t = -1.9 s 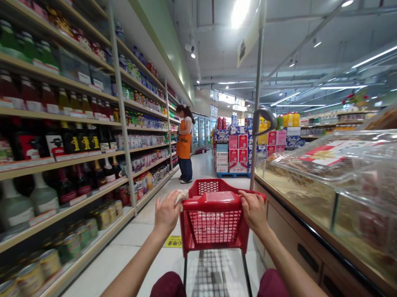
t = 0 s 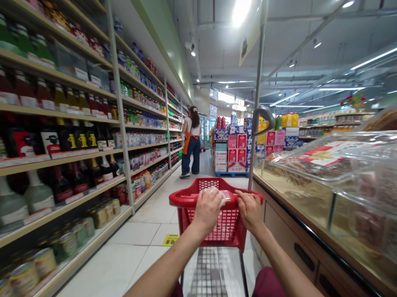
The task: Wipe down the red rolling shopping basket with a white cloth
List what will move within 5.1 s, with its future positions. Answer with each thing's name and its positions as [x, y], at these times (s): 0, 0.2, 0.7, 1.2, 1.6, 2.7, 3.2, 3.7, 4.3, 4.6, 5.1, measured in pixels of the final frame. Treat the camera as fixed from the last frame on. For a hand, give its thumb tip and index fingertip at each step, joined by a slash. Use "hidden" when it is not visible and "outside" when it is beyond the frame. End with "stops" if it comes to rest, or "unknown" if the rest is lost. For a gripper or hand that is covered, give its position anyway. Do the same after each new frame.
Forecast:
white cloth: [218, 197] [212, 196] [230, 197] [211, 194] [213, 194] [243, 192] [243, 191] [243, 192] [228, 192] [246, 189] [248, 190]
left hand: [219, 202]/[223, 195] [213, 199]/[215, 192] [232, 203]/[230, 185] [205, 210]/[204, 190] [205, 212]/[205, 193] [204, 211]/[205, 194] stops
right hand: [240, 199]/[234, 192] [240, 199]/[234, 192] [238, 192]/[237, 179] [214, 198]/[210, 191] [219, 196]/[214, 189] [244, 189]/[239, 190] [249, 191]/[244, 188] [245, 191]/[239, 189] [233, 197]/[226, 193] [248, 189]/[243, 187] [259, 193]/[253, 187]

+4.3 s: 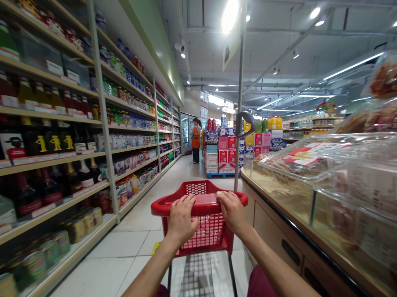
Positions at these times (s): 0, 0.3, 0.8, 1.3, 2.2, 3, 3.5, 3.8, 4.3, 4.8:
white cloth: [219, 195] [236, 191] [238, 191] [217, 195] [225, 193] [222, 195] [224, 195] [218, 194] [232, 190] [227, 186]
left hand: [195, 216]/[197, 198] [197, 216]/[199, 198] [197, 216]/[199, 198] [197, 215]/[199, 198] [199, 216]/[201, 198] [200, 216]/[202, 198] [198, 217]/[201, 198] [199, 216]/[202, 198] [206, 215]/[206, 197] [199, 210]/[196, 208]
right hand: [224, 200]/[217, 196] [239, 191]/[233, 188] [249, 194]/[243, 189] [221, 200]/[216, 190] [229, 193]/[225, 190] [227, 196]/[221, 193] [230, 199]/[224, 193] [225, 198]/[219, 191] [234, 190]/[230, 187] [227, 194]/[220, 188]

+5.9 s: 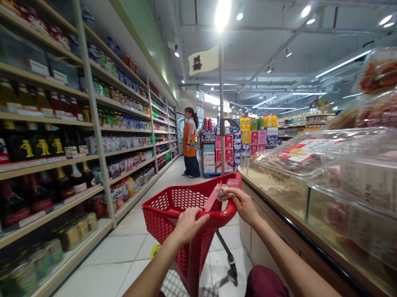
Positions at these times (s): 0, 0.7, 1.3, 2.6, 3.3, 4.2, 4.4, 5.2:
red rolling shopping basket: [189, 219] [187, 227] [185, 227] [182, 235] [190, 226] [189, 229] stops
white cloth: [222, 192] [241, 191] [226, 204] [234, 193] [235, 189] [204, 216] [221, 205] [228, 200]
left hand: [206, 214]/[203, 216] [197, 223]/[193, 230] [200, 223]/[195, 229] [204, 241]/[201, 222] [196, 245]/[198, 218] [199, 249]/[199, 221] stops
right hand: [232, 195]/[225, 191] [249, 191]/[243, 188] [231, 208]/[223, 203] [236, 200]/[229, 195] [235, 194]/[230, 189] [204, 223]/[199, 215] [229, 205]/[221, 200] [234, 206]/[226, 199]

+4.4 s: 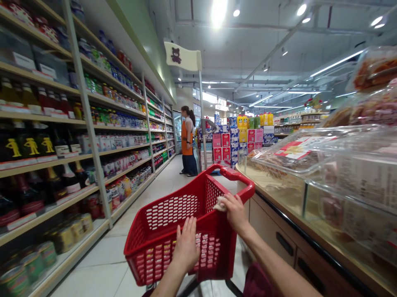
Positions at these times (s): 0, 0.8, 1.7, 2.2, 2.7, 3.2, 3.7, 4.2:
white cloth: [221, 204] [228, 199] [241, 191] [236, 194] [232, 199] [219, 209] [242, 190] [241, 192]
right hand: [229, 203]/[220, 199] [233, 204]/[225, 198] [245, 195]/[238, 188] [240, 200]/[232, 192] [240, 208]/[230, 201] [227, 213]/[217, 208] [248, 196]/[240, 187] [245, 198]/[236, 191]

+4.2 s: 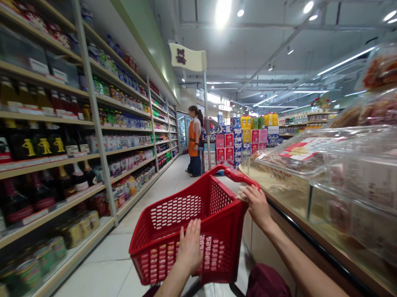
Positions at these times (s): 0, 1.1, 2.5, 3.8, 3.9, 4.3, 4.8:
white cloth: [243, 193] [231, 209] [241, 187] [251, 189] [243, 207] [242, 205] [243, 238]
left hand: [197, 251]/[199, 222] [201, 251]/[202, 221] [197, 242]/[200, 217] [196, 246]/[200, 219] stops
right hand: [247, 200]/[239, 192] [242, 219]/[232, 218] [234, 208]/[231, 192] [256, 198]/[245, 190] [248, 216]/[238, 210] [250, 214]/[239, 207] [245, 230]/[235, 227]

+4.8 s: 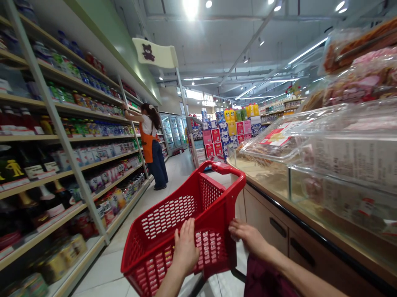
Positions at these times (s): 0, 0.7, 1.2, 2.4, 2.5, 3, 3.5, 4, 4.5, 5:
white cloth: [234, 229] [220, 197] [199, 212] [204, 208] [201, 213] [209, 201] [209, 200] [195, 216] [204, 206] [207, 203]
left hand: [190, 248]/[192, 219] [191, 250]/[191, 220] [180, 258]/[181, 227] [193, 255]/[195, 224] [191, 257]/[194, 225] [184, 256]/[186, 227] [184, 257]/[186, 227] [185, 257]/[187, 227] [182, 256]/[182, 228] [179, 261]/[181, 231]
right hand: [235, 220]/[226, 219] [223, 208]/[213, 205] [202, 217]/[192, 216] [210, 212]/[201, 209] [205, 214]/[197, 213] [210, 208]/[202, 205] [210, 210]/[202, 204] [201, 220]/[193, 215] [208, 214]/[199, 209] [209, 213]/[200, 207]

